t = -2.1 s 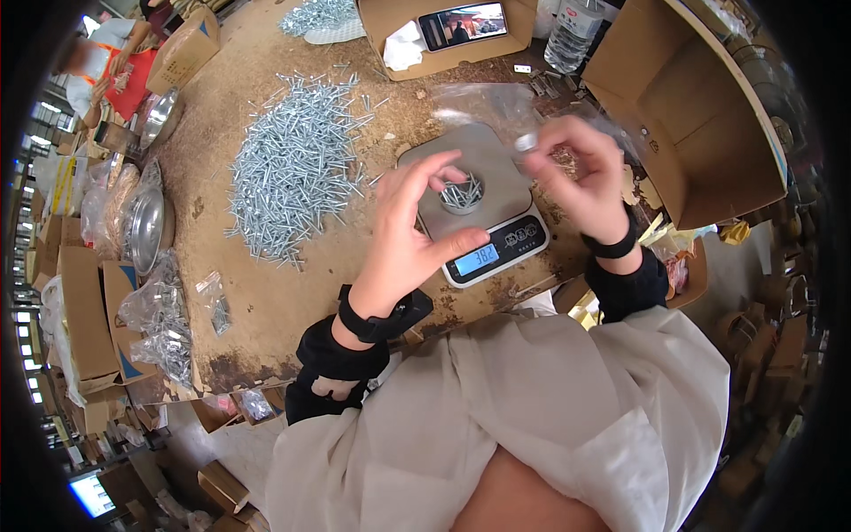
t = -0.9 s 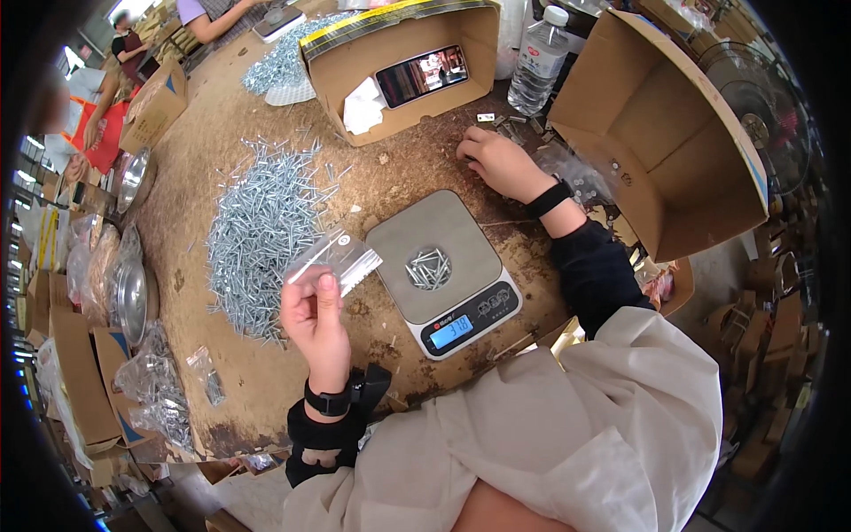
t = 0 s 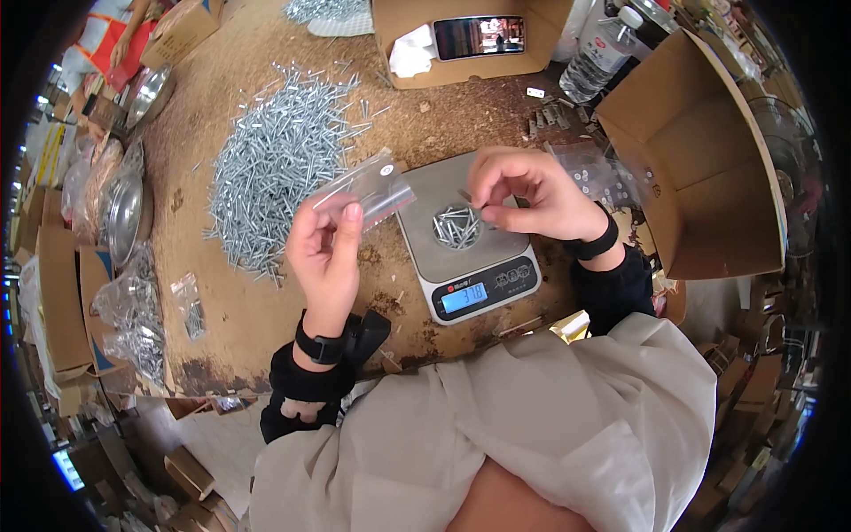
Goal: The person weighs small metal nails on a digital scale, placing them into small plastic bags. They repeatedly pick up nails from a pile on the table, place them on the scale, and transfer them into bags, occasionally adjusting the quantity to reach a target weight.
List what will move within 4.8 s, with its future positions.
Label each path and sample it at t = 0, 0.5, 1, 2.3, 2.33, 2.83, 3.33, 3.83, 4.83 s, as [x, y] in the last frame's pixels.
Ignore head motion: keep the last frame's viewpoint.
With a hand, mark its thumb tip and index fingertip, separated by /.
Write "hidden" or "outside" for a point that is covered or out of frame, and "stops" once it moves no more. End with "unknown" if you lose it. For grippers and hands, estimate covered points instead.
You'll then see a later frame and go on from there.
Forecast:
small clear zip bag: [363, 194] [364, 192] [365, 192] [450, 264] [452, 264] [423, 301] [429, 279] [406, 296] [380, 228]
small flat metal plates: [469, 198] [447, 229] stops
left hand: [352, 205]/[350, 195] [350, 204]/[347, 192] [353, 203]/[349, 192] [455, 282]/[451, 272] [452, 280]/[451, 270] [401, 280]/[420, 278] [416, 283]/[427, 283] [398, 262]/[400, 270] [406, 232]/[398, 206]
right hand: [488, 216]/[483, 206] [470, 218]/[469, 213] [469, 214]/[472, 201] [464, 274]/[478, 265] [461, 273]/[475, 263] [445, 297]/[431, 274] [441, 309]/[431, 288] [446, 317]/[427, 300] [471, 245]/[440, 164]

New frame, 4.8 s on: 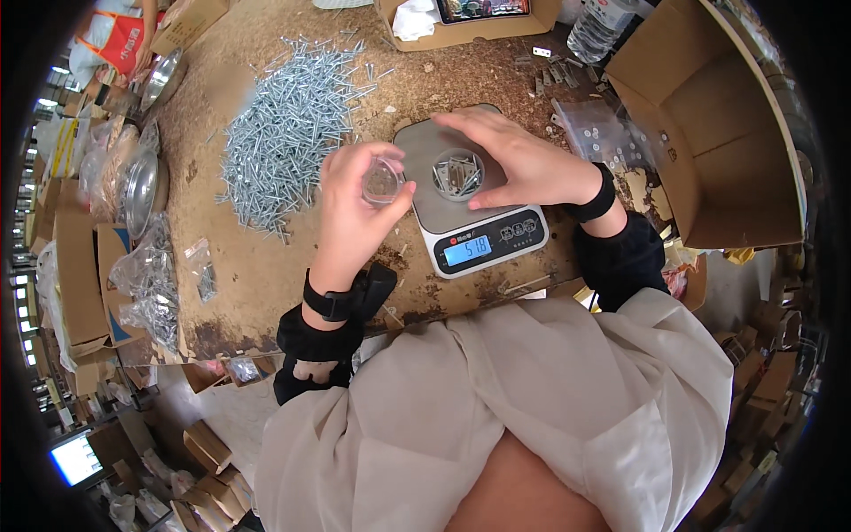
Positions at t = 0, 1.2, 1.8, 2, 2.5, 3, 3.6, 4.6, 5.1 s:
small translucent plastic cup: [457, 174] [459, 174] [482, 198] [491, 180] [478, 157] [468, 140] stops
small clear zip bag: [380, 181] [420, 193] [457, 208] [462, 205] [421, 200] [461, 204] [498, 214] [199, 266] [128, 204]
left hand: [408, 184]/[398, 157] [438, 202]/[428, 167] [501, 236]/[496, 179] [501, 231]/[495, 183] [454, 227]/[443, 160] [459, 210]/[446, 203] [484, 217]/[473, 219] [214, 259]/[187, 264] [133, 199]/[128, 204]
right hand: [475, 199]/[438, 116] [466, 212]/[428, 119] [473, 232]/[440, 143] [509, 186]/[448, 121] [461, 221]/[441, 198] [468, 220]/[486, 207] [489, 219]/[497, 207] [475, 204]/[488, 202] [475, 208]/[481, 203]

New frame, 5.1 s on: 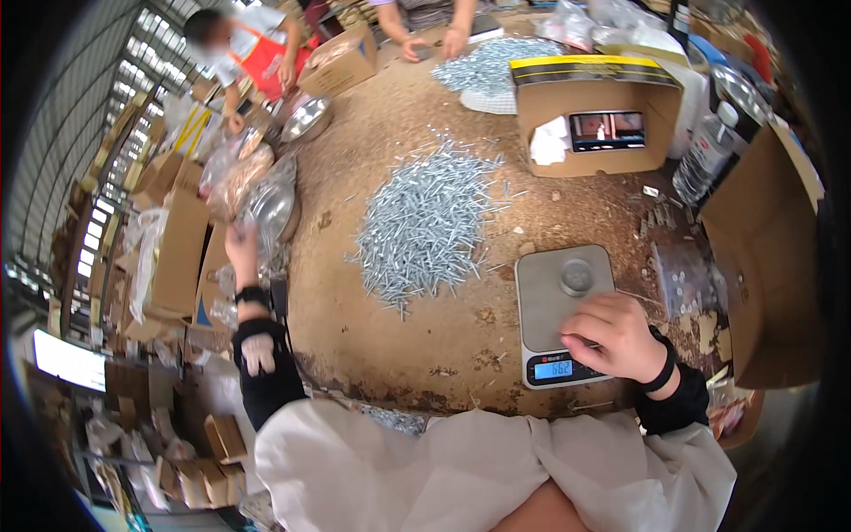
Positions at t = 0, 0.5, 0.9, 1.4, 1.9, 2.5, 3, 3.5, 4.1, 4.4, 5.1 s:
small translucent plastic cup: [576, 277] [576, 277] [576, 277] [569, 276] [571, 271] [523, 307] [481, 296] [470, 277] [548, 301] stops
small clear zip bag: [247, 226] [260, 250] [273, 274] [297, 312] [304, 327] stops
round steel bowl: [270, 213] [269, 223] [264, 239] [291, 320] stops
handful of silver nails: hidden hidden hidden hidden hidden [441, 259] [426, 259] [461, 280] [548, 300] stops
left hand: [254, 224]/[248, 226] [289, 244]/[284, 233] [285, 283]/[279, 275] [328, 352]/[309, 320] [449, 278]/[440, 240] [444, 287]/[449, 272] [435, 267]/[432, 253] [459, 296]/[450, 286] [446, 305]/[443, 264] [440, 296]/[440, 281] [449, 288]/[444, 286]
right hand: [567, 338]/[572, 335] [559, 336]/[568, 334] [570, 324]/[574, 319] [577, 303]/[572, 247] [575, 291]/[573, 236] [529, 331]/[516, 267] [488, 324]/[484, 279] [466, 299]/[456, 259] [580, 312]/[581, 249] [683, 249]/[680, 232] [648, 212]/[657, 203]

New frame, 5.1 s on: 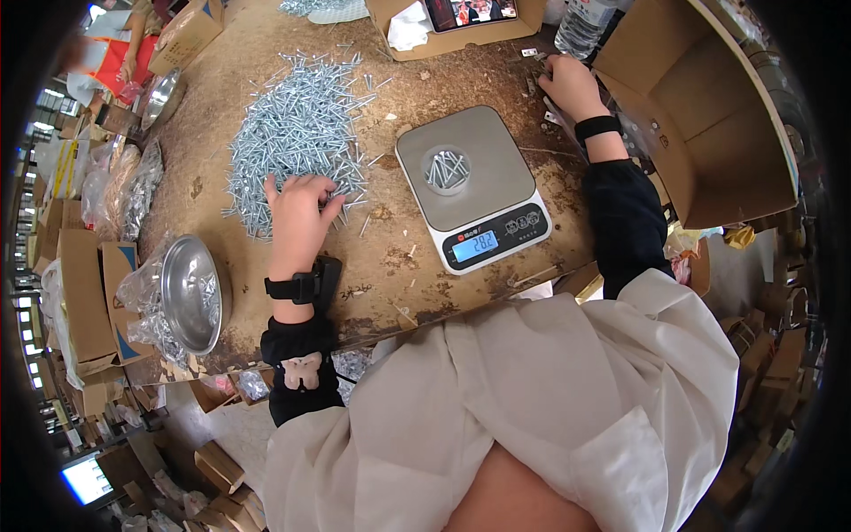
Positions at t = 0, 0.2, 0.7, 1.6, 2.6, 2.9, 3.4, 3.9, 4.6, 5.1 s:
small flat metal plates: [540, 70] [540, 78] [535, 81] [501, 73] [483, 81] [469, 95] [460, 108] [439, 162] [447, 159] [438, 164]
left hand: [338, 196]/[332, 195] [333, 187]/[327, 187] [435, 171]/[425, 139] [361, 202]/[350, 192] [340, 173]/[335, 168] [429, 156]/[423, 149] [357, 138]/[368, 146] [365, 139]/[371, 152] [380, 145]/[371, 153] [408, 158]/[400, 154]
right hand: [542, 80]/[550, 70] [545, 85]/[551, 73] [542, 84]/[546, 75] [510, 80]/[509, 68] [496, 83]/[494, 71] [483, 99]/[481, 88] [475, 113]/[472, 100] [459, 165]/[451, 152] [482, 112]/[476, 101] [455, 168]/[450, 150]

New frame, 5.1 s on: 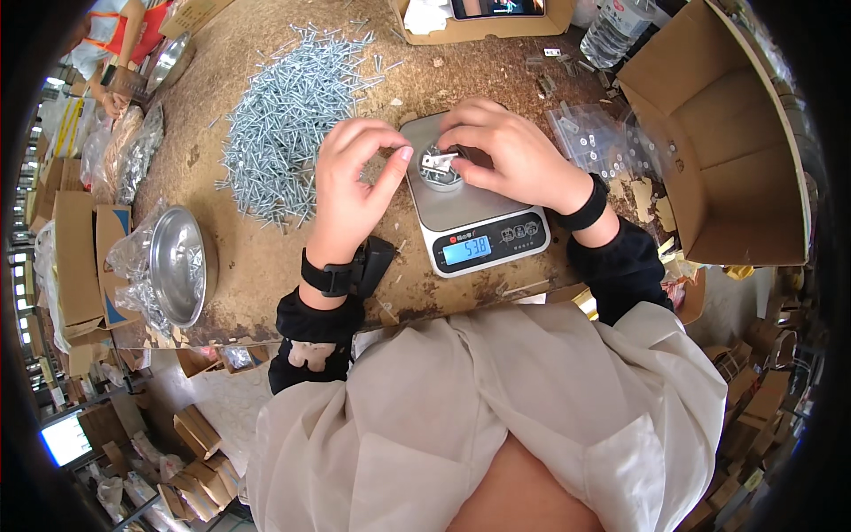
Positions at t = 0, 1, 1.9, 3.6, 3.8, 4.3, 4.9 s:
small translucent plastic cup: [440, 168] [453, 166] stops
small clear zip bag: hidden hidden hidden [420, 140] [425, 136] [449, 247] [439, 263]
small flat metal plates: [437, 161] [452, 161] [454, 167] stops
handful of silver nails: [440, 174] [451, 170] [459, 166] stops
left hand: [407, 151]/[398, 146] [443, 188]/[435, 150] [437, 189]/[418, 139] [398, 166]/[403, 166] [396, 163]/[402, 166] [444, 219]/[431, 219] [417, 213]/[443, 212]
right hand: [456, 166]/[453, 147] [471, 165]/[472, 151] [519, 92]/[528, 89] [450, 188]/[468, 175] [451, 166]/[472, 159] [445, 223]/[438, 197] [441, 233]/[444, 211]

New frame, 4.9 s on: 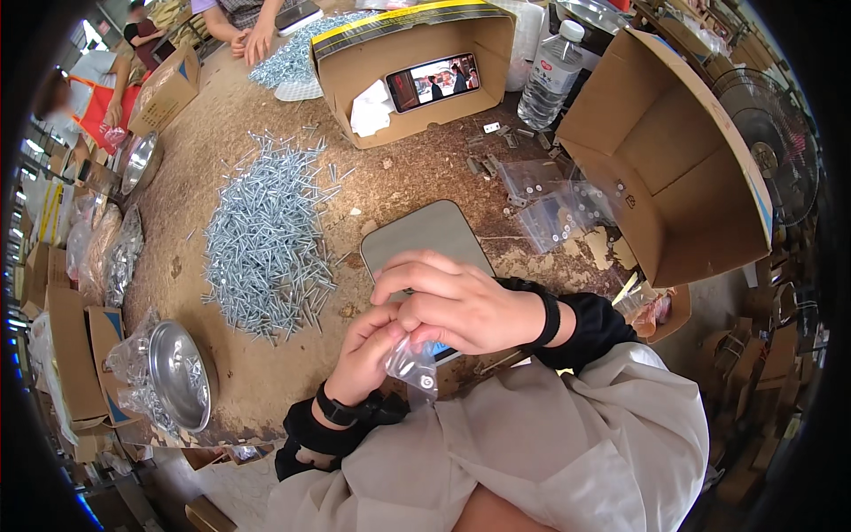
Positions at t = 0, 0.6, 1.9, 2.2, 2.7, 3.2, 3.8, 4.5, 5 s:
small translucent plastic cup: [417, 274] [417, 274] [417, 274] [417, 274] [447, 291] [441, 303] [449, 306] [447, 242] [436, 249]
small clear zip bag: [415, 366] [409, 377] [352, 288] [356, 285] [413, 293] [417, 309] [418, 310] [412, 306] [407, 308]
handful of silver nails: [419, 274] [419, 274] [419, 274] [419, 274] [447, 291] [433, 301] [418, 311] [413, 306] [407, 307]
left hand: [389, 323]/[411, 316] [380, 326]/[436, 301] [378, 280]/[358, 263] [374, 274]/[359, 259] [441, 308]/[428, 274] [461, 324]/[448, 272] [461, 324]/[447, 282] [451, 317]/[432, 296] [448, 314]/[414, 254]
right hand: [411, 344]/[409, 326] [445, 339]/[447, 350] [452, 288]/[411, 205] [447, 297]/[401, 223] [446, 315]/[394, 239] [436, 333]/[396, 246] [445, 337]/[395, 255] [445, 265]/[420, 206] [448, 296]/[422, 292]

